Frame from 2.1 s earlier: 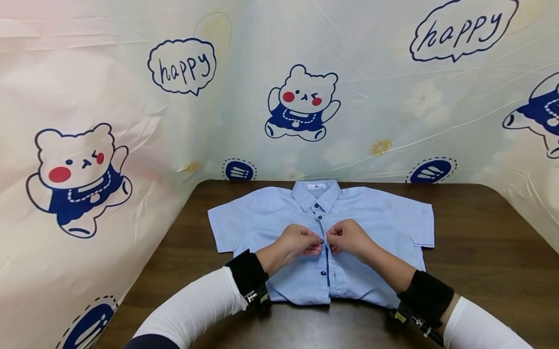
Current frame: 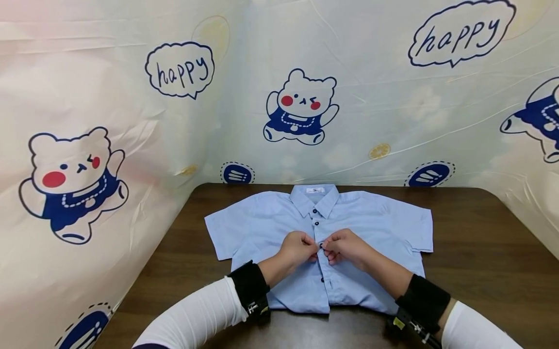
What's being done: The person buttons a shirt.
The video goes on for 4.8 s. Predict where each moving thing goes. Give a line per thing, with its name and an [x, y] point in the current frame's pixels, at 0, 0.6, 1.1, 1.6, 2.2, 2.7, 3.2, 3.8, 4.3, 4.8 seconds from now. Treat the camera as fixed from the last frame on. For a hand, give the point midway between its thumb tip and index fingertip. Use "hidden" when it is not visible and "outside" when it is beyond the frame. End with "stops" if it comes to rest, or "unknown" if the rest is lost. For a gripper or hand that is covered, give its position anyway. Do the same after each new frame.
light blue short-sleeved shirt: [321, 247] [320, 250] [323, 238] stops
left hand: [310, 249] [273, 268] [275, 258] [278, 256] [313, 272] [312, 270] [313, 268] [316, 260] [314, 262] [313, 263]
right hand: [315, 249] [352, 267] [355, 259] [349, 255] [326, 276] [320, 268] stops

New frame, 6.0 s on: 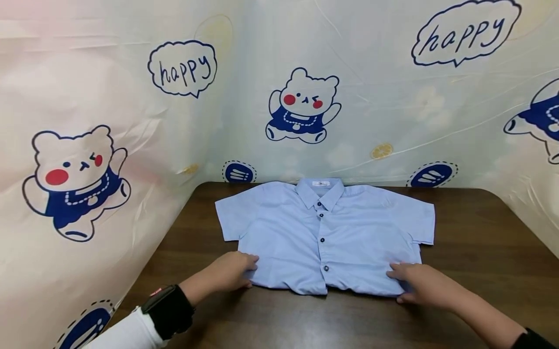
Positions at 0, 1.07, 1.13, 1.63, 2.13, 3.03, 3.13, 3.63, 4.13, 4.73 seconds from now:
light blue short-sleeved shirt: [323, 238] [338, 268] [337, 266] [332, 256] [332, 259] stops
left hand: [246, 277] [223, 230] [226, 220] [248, 205] [259, 206] [314, 216] [315, 216] [318, 217] stops
right hand: [383, 290] [421, 232] [418, 222] [386, 203] unknown

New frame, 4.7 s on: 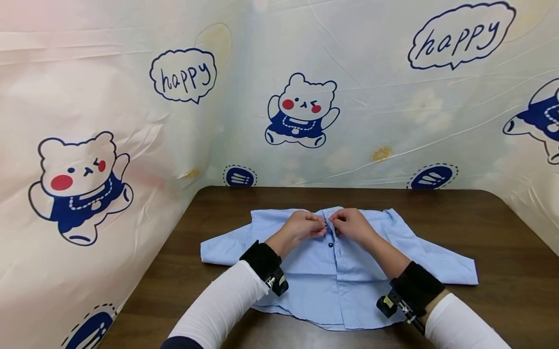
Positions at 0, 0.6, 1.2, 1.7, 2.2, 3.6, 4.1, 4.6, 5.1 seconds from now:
left hand: [318, 224] [318, 221] [317, 223] [318, 224] [318, 222] [319, 252] [320, 249] stops
right hand: [323, 222] [320, 226] [321, 226] [323, 226] [323, 225] [331, 254] [329, 248] stops

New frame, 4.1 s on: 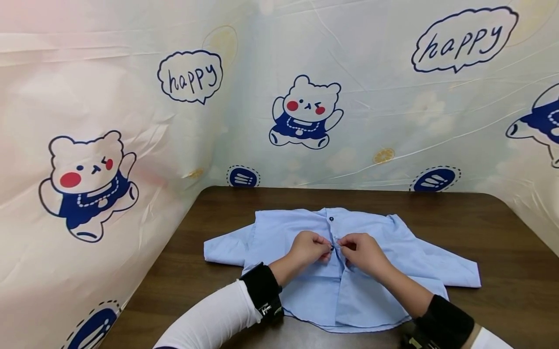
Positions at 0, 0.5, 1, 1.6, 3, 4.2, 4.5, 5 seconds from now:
light blue short-sleeved shirt: [335, 267] [336, 267] [335, 267] [334, 267] [335, 265] [333, 243] stops
left hand: [323, 249] [324, 248] [324, 247] [324, 249] [272, 251] [271, 196] [271, 198] [259, 200]
right hand: [332, 248] [330, 247] [329, 248] [328, 250] [376, 258] [378, 197] [375, 204] [385, 203]

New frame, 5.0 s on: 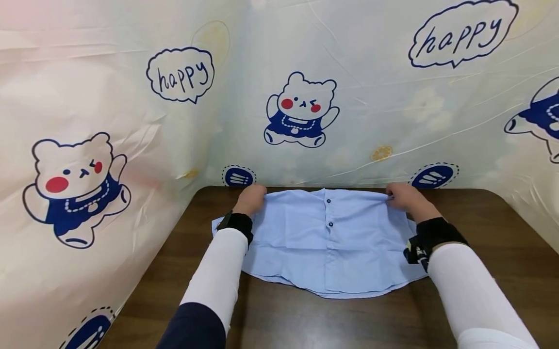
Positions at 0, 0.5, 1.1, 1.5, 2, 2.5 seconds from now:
light blue short-sleeved shirt: [329, 241] [332, 244] [329, 262] [327, 273] [327, 275] hidden
left hand: [255, 200] [245, 207] [224, 291] [221, 317] [255, 272] unknown
right hand: [382, 202] [401, 212] [424, 319] outside [388, 287] unknown

